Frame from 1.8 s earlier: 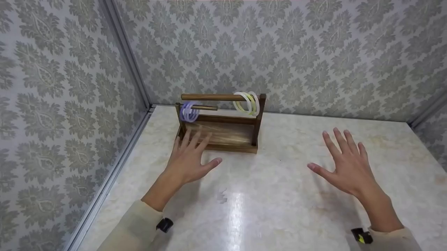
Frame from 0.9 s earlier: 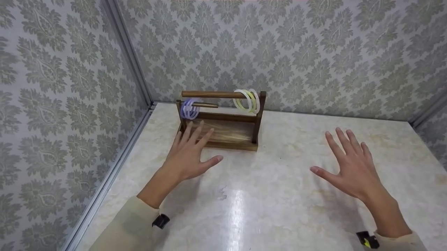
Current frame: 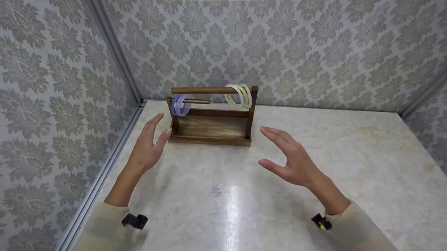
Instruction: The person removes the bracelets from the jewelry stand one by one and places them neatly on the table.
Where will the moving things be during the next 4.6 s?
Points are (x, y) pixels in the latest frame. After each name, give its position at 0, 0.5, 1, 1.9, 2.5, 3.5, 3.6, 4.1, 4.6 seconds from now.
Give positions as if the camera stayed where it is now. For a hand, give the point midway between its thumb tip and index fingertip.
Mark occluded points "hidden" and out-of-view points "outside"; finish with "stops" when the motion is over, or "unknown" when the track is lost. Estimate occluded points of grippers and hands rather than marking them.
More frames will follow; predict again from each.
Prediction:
pale lavender bangle: (185, 106) (185, 106) (185, 106) (185, 106) (182, 104) (187, 105) (190, 105) (205, 109) (214, 116)
left hand: (164, 121) (152, 101) (160, 96) (166, 99) stops
right hand: (257, 145) (206, 136) (182, 114) (178, 104) (179, 104) (183, 103) (184, 103) (198, 106) (207, 113)

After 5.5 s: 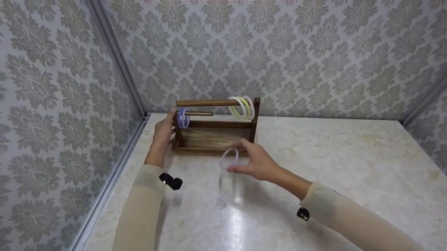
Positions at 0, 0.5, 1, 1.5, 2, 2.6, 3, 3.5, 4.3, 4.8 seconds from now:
pale lavender bangle: (230, 159) (242, 176) (244, 179) (245, 181) (245, 181) stops
right hand: (225, 157) (238, 172) (240, 176) (242, 180) (241, 180) (241, 179) (240, 177) (235, 168) (196, 138) (184, 122)

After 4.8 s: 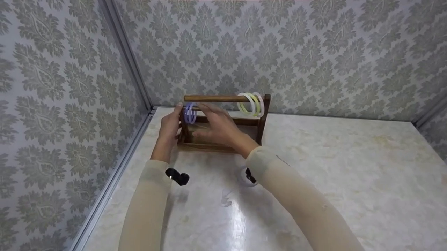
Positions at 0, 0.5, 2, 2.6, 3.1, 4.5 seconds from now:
light purple bangle: (191, 114) (191, 114) (203, 115) (216, 117) (223, 118) (258, 156)
right hand: (192, 117) (185, 111) (195, 112) (208, 113) (216, 116) (253, 155)

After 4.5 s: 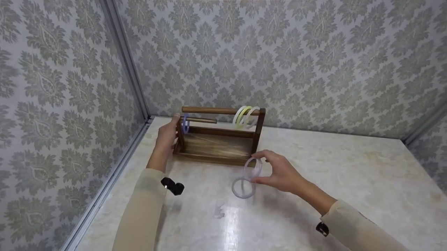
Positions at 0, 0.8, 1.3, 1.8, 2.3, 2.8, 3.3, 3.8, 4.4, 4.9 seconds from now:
light purple bangle: (253, 169) (267, 184) (266, 186) (267, 190) stops
right hand: (248, 167) (262, 182) (261, 184) (262, 188) (263, 188) (263, 188) (263, 187) (263, 186) (252, 172) (218, 161)

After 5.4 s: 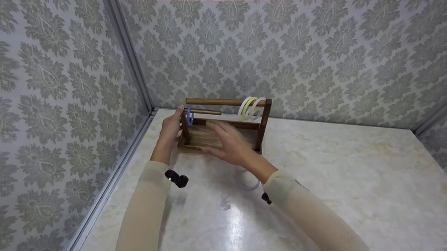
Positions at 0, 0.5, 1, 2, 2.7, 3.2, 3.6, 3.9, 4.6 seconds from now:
blue-violet bangle: (190, 116) (190, 116) (190, 116) (187, 115) (191, 115) (204, 119) (213, 120) (223, 121) (228, 147)
right hand: (200, 134) (190, 119) (184, 114) (184, 114) (185, 116) (196, 113) (207, 116) (215, 120) (223, 146)

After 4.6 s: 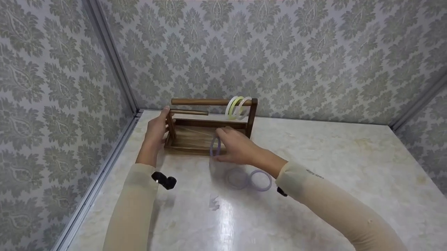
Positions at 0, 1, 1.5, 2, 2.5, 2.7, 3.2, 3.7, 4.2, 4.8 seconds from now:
blue-violet bangle: (216, 147) (278, 169) (283, 175) (285, 179) (285, 181) stops
left hand: (168, 110) (168, 109) (168, 110) (168, 110) (168, 110) (168, 109) (168, 110) (168, 111) (149, 108) (173, 82)
right hand: (211, 147) (273, 168) (278, 173) (279, 176) (280, 178) (281, 178) (280, 178) (277, 175) (270, 157) (267, 113)

